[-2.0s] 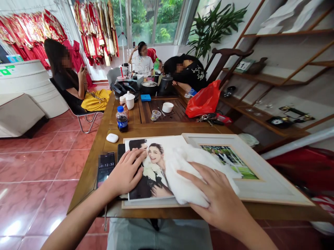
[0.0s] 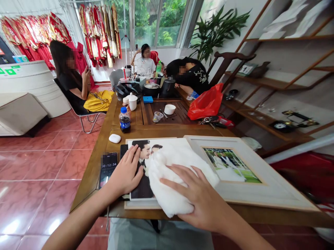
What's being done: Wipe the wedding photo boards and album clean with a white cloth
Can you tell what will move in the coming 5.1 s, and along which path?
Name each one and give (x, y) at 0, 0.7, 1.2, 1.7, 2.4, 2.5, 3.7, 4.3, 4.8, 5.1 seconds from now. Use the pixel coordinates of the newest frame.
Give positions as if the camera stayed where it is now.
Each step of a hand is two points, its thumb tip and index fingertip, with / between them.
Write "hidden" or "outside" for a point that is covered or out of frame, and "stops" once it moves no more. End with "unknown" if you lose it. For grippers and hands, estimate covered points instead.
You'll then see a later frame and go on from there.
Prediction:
white cloth: (178, 178) (166, 147) (171, 164) (166, 189) (201, 186) (210, 186) (193, 170) (190, 158) (168, 155) (190, 154)
right hand: (176, 207)/(159, 182) (153, 163)/(146, 145) (167, 189)/(152, 167) (158, 227)/(140, 193) (191, 209)/(178, 184) (197, 206)/(185, 183) (175, 185)/(168, 166) (175, 168)/(169, 153) (154, 171)/(148, 153) (171, 161)/(170, 147)

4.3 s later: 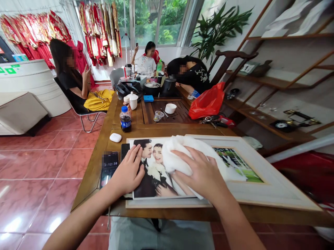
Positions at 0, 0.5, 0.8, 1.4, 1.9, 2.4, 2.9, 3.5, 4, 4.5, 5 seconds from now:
white cloth: (192, 157) (170, 154) (192, 154) (171, 153) (189, 155) (182, 161) (187, 172) (210, 175) (175, 186) (210, 186) (184, 176)
right hand: (176, 168)/(171, 153) (155, 170)/(150, 152) (172, 160)/(171, 146) (156, 168)/(151, 150) (172, 167)/(167, 151) (169, 177)/(161, 158) (171, 189)/(163, 168) (192, 189)/(186, 169) (161, 215)/(150, 186) (194, 204)/(185, 181) (168, 195)/(160, 172)

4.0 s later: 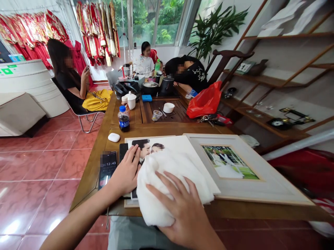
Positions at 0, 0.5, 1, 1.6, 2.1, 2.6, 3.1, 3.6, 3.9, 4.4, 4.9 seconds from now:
white cloth: (172, 185) (206, 183) (181, 174) (199, 170) (170, 163) (190, 159) (174, 155) (188, 153) (170, 150) (188, 150) (199, 166)
right hand: (159, 213)/(148, 185) (191, 202)/(182, 179) (166, 194)/(157, 171) (183, 182)/(176, 164) (156, 180)/(148, 160) (172, 168)/(170, 152) (158, 166)/(155, 150) (165, 159)/(167, 145) (153, 163)/(150, 146) (168, 157)/(168, 142) (181, 178)/(179, 159)

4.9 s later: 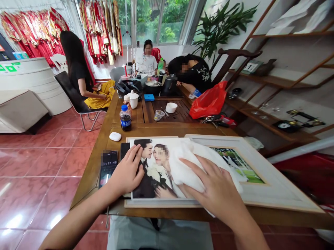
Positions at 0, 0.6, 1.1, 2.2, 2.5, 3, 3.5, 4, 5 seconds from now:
white cloth: (202, 168) (196, 177) (186, 148) (191, 179) (175, 173) (165, 144) (177, 144) (194, 174) (186, 141)
right hand: (183, 179)/(181, 160) (180, 192)/(172, 170) (168, 159)/(167, 142) (178, 201)/(166, 176) (164, 196)/(151, 172) (153, 158)/(147, 142) (161, 157)/(159, 141) (183, 195)/(171, 172) (174, 150)/(169, 136)

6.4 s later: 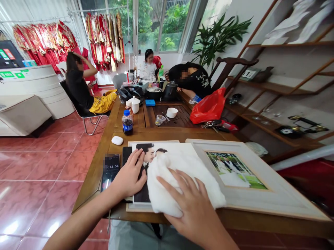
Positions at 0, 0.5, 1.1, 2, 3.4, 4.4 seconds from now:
white cloth: (183, 183) (206, 182) (173, 166) (176, 158) (180, 149) (213, 186)
right hand: (168, 205)/(157, 179) (188, 199)/(179, 175) (160, 185)/(150, 165) (160, 172)/(156, 154) (163, 161)/(162, 145) (200, 201)/(193, 176)

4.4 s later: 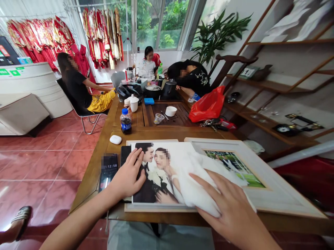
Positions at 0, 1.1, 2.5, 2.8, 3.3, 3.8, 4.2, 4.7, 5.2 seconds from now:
white cloth: (211, 185) (177, 147) (200, 182) (206, 181) (190, 149) (170, 145) (172, 151) (186, 178) (179, 149)
right hand: (199, 200)/(192, 176) (160, 159)/(159, 143) (187, 202)/(176, 178) (191, 198)/(183, 175) (178, 159)/(175, 145) (157, 156)/(155, 141) (160, 167)/(155, 149) (173, 198)/(163, 174) (161, 163)/(161, 145)

